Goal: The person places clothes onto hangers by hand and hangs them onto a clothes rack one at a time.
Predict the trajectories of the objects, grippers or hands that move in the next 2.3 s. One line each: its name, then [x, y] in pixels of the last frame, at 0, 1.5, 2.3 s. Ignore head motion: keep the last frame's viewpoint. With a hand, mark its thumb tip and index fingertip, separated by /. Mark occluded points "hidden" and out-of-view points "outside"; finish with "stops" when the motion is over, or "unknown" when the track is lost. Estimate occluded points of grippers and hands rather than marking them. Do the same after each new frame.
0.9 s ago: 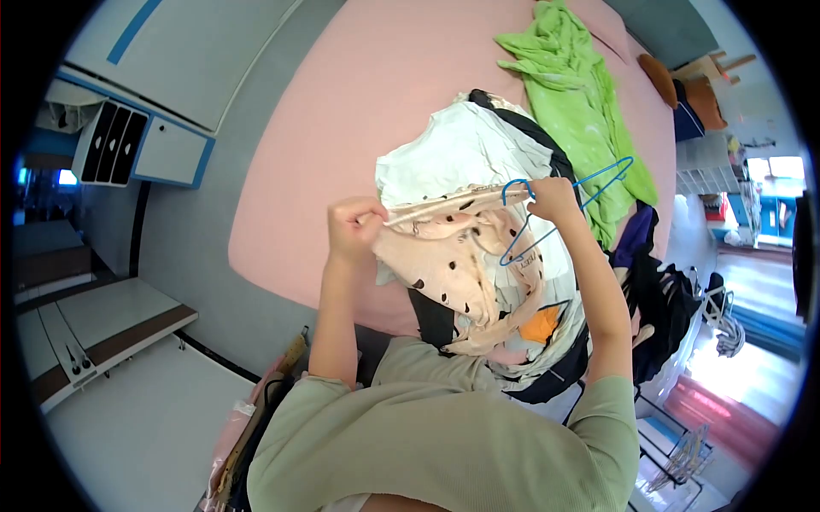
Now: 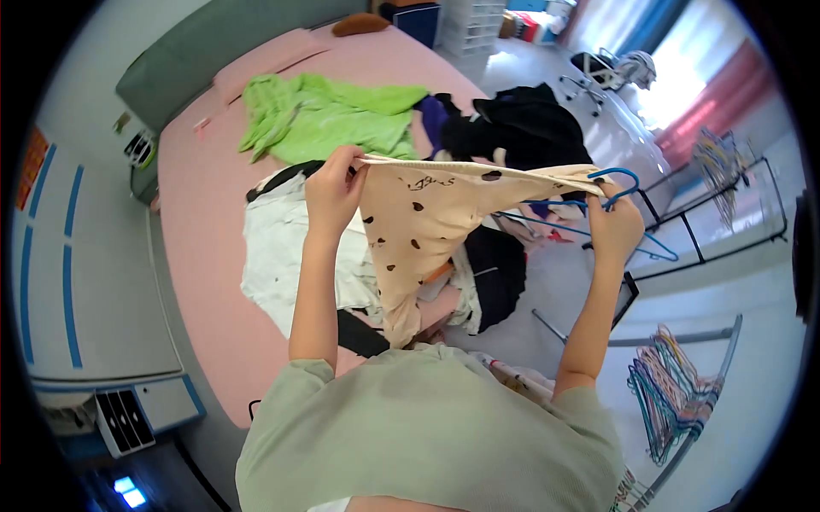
cream patterned pants: [429, 218] [622, 346] [597, 329]
blue clothes hanger: [602, 218] [656, 439] [702, 367]
left hand: [365, 167]/[358, 156] [652, 268]/[654, 272] [636, 283]/[636, 284]
right hand: [590, 193]/[597, 182] [667, 418]/[672, 415] [701, 403]/[697, 382]

